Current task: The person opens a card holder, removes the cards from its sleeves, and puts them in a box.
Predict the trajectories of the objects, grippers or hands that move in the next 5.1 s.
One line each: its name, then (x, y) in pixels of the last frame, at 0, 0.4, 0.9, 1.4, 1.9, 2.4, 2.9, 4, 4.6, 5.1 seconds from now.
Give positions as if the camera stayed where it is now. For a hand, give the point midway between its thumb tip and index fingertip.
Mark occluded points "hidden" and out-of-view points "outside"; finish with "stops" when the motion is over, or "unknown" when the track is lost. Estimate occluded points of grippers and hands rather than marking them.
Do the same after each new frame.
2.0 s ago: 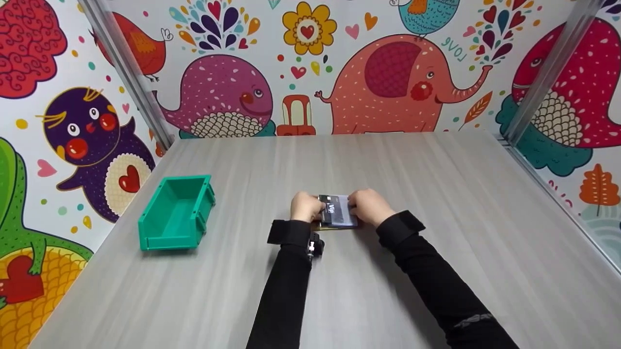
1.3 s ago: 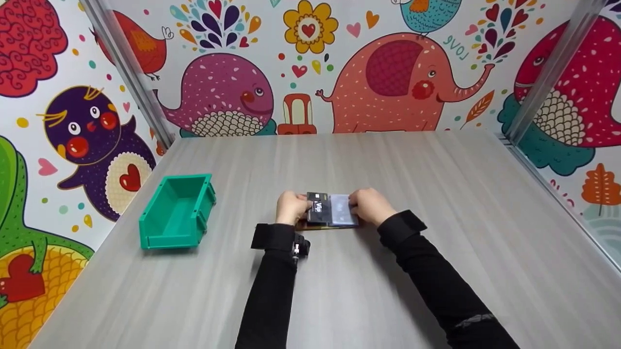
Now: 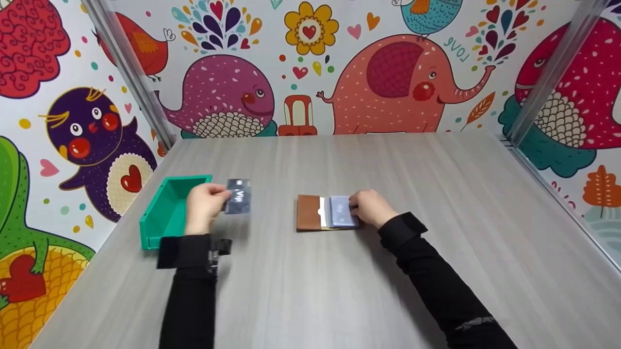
black VIP card: (238, 196) (197, 197) (165, 206) (167, 211) (177, 213) (183, 224) stops
left hand: (225, 195) (184, 198) (150, 207) (153, 212) (163, 215) (165, 215) (171, 205) (268, 193) (302, 202) (314, 213)

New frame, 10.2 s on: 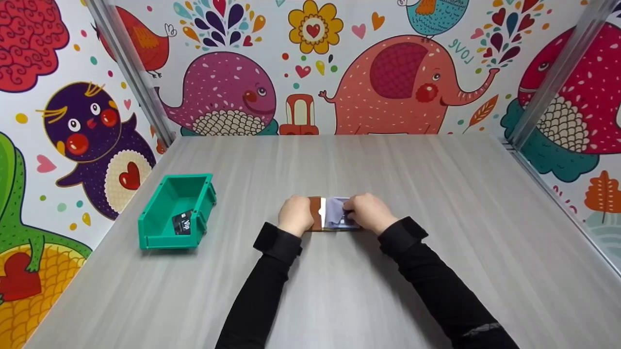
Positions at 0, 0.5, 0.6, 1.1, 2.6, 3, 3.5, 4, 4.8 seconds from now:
left hand: (306, 220) (307, 221) (308, 220) (321, 217) (329, 225) (325, 221) (313, 220) (309, 217) (303, 219)

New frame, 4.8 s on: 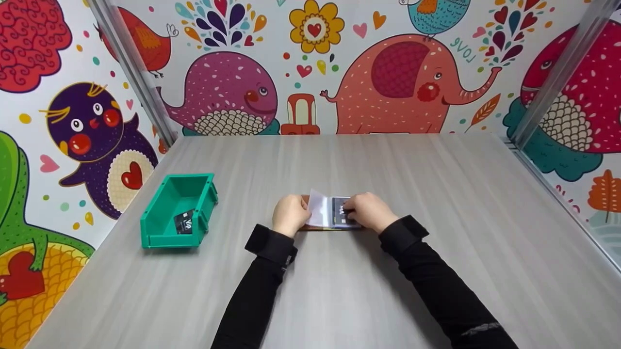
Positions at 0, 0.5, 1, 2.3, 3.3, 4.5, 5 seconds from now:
left hand: (305, 218) (302, 218) (304, 215) (303, 217) (303, 218) (322, 215) (326, 217)

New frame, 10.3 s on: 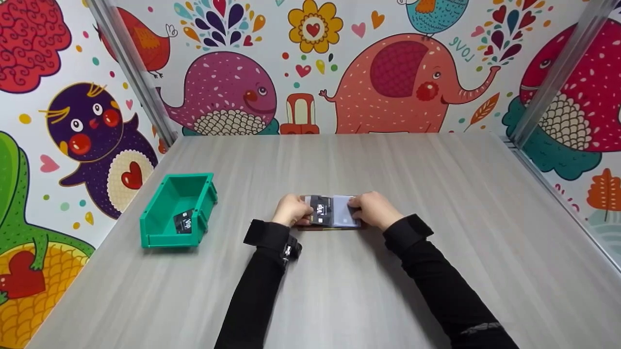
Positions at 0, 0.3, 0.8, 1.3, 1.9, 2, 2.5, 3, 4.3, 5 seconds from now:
black VIP card: (321, 210) (320, 209) (319, 206) (310, 204) (282, 187) (274, 184) (240, 178) (192, 180) (187, 218) (187, 218)
left hand: (309, 215) (306, 213) (307, 212) (298, 207) (270, 191) (262, 188) (226, 183) (177, 187) (169, 212) (178, 199)

